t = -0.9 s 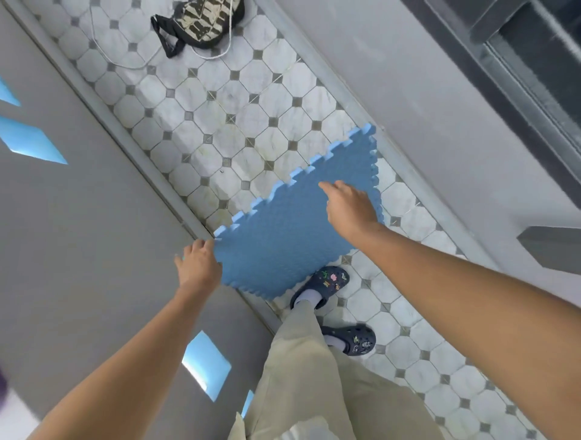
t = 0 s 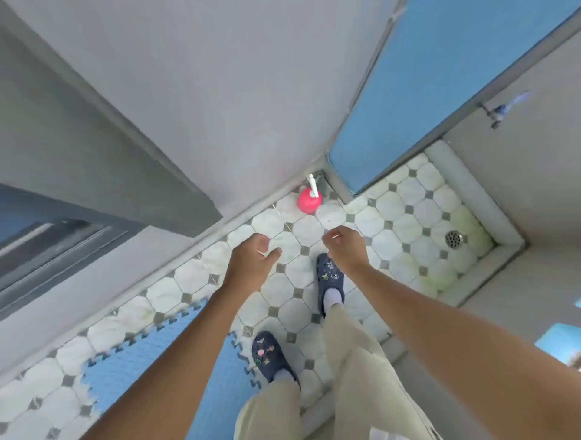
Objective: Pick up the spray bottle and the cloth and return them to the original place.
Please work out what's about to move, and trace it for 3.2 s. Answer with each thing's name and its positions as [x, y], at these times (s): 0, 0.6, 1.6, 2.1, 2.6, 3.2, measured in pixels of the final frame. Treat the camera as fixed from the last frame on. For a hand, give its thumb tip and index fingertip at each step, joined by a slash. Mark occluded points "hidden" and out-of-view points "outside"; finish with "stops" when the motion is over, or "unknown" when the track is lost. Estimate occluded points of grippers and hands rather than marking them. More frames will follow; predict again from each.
pink spray bottle with white nozzle: [310, 199] [317, 194] [331, 199] outside outside outside
grey cloth: [322, 186] [322, 186] [352, 194] outside outside outside
left hand: [280, 252]/[271, 247] [326, 189]/[306, 189] [331, 201]/[326, 201] outside outside outside
right hand: [327, 238]/[325, 241] [333, 198]/[333, 203] [360, 197]/[360, 198] outside outside outside

